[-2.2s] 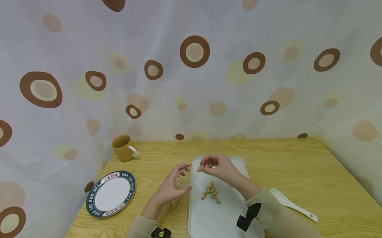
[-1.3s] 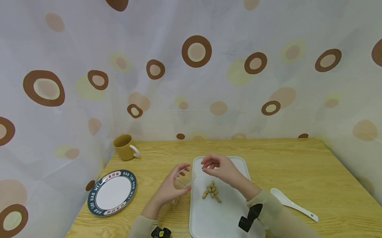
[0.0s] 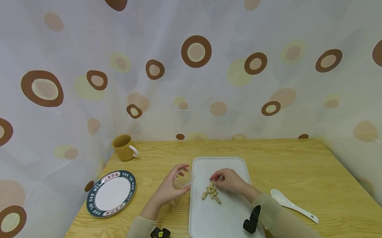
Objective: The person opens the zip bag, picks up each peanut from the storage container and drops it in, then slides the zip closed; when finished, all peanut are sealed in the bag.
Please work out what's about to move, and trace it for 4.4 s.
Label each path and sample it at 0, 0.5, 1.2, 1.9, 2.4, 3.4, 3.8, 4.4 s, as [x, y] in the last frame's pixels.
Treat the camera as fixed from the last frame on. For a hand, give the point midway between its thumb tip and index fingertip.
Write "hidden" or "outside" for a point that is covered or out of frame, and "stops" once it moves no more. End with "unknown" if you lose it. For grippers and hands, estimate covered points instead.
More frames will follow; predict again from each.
peanut in shell: [212, 184] [212, 185] [211, 176] [197, 167] [191, 168] hidden hidden hidden
right hand: [217, 180] [217, 182] [216, 174] [203, 166] [197, 168] [211, 173] [215, 178] [216, 183]

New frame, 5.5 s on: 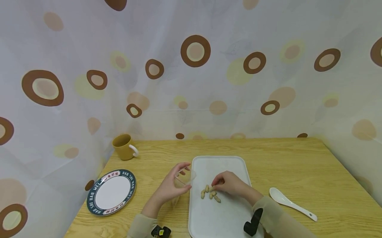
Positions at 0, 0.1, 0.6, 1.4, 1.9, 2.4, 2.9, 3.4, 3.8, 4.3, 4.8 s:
peanut in shell: [212, 188] [212, 187] [209, 178] [194, 170] hidden hidden hidden hidden hidden hidden hidden
peanut in shell: [217, 199] [217, 199] [217, 199] [217, 199] [217, 199] [217, 199] [217, 199] [217, 199] [217, 199] [217, 198] [218, 185]
right hand: [216, 185] [217, 183] [214, 175] [200, 167] [202, 168] [211, 173] [217, 178] [218, 188] [219, 192] [218, 193] [220, 182]

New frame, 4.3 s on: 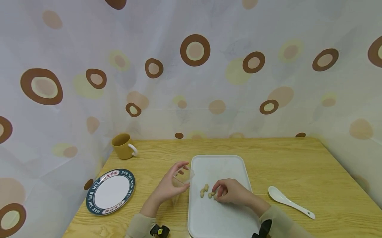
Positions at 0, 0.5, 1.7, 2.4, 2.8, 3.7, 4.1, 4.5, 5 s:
peanut in shell: [216, 197] [217, 184] [192, 166] hidden hidden hidden hidden hidden hidden
peanut in shell: [213, 193] [213, 193] [213, 193] [213, 193] [213, 193] [213, 193] [212, 193] [213, 190] [209, 177]
peanut in shell: [209, 195] [209, 195] [209, 195] [209, 195] [209, 195] [209, 195] [209, 194] [210, 189] [205, 176]
right hand: [218, 192] [220, 181] [199, 163] [208, 169] [213, 178] [216, 188] [215, 190] [216, 186] [212, 175]

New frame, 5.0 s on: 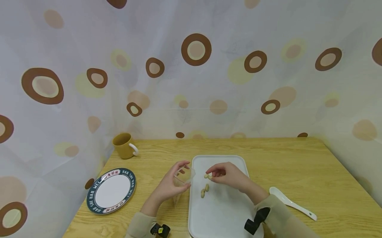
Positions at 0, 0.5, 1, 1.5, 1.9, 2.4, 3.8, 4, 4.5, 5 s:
peanut in shell: [210, 177] [203, 169] hidden hidden hidden hidden hidden hidden hidden hidden
peanut in shell: [206, 176] [199, 167] hidden hidden hidden hidden hidden hidden hidden hidden
peanut in shell: [207, 188] [207, 188] [207, 188] [207, 188] [207, 188] [207, 188] [209, 189] [208, 183] [203, 172] [195, 169]
right hand: [212, 175] [205, 166] [200, 166] [207, 169] [210, 176] [211, 182] [213, 186] [212, 180] [207, 169] [200, 165]

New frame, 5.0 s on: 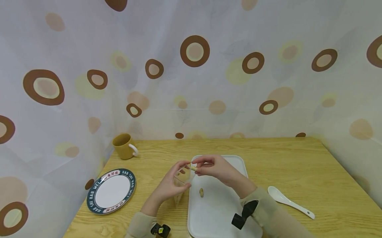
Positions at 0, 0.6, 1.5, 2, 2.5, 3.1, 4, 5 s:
peanut in shell: [201, 192] [201, 192] [201, 192] [201, 192] [201, 194] [204, 188] [199, 165] hidden
right hand: [199, 165] [202, 168] [204, 182] [204, 187] [206, 190] [209, 185] [204, 164] [200, 166]

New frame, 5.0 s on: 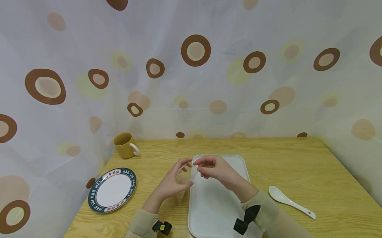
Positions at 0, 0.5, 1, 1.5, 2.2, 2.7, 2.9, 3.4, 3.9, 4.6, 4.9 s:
clear zip bag: [184, 182] [184, 182] [184, 181] [186, 182] [191, 181] [189, 179] [190, 179] [194, 179] [195, 179] [195, 181] [196, 182]
left hand: [197, 169] [195, 166] [194, 165] [194, 165] [189, 161] [186, 162] [186, 163] [188, 164] [189, 165] [194, 167] [195, 169]
right hand: [200, 166] [197, 169] [192, 175] [196, 175] [204, 162] [203, 162] [204, 163] [206, 162] [205, 163] [200, 167] [197, 167]

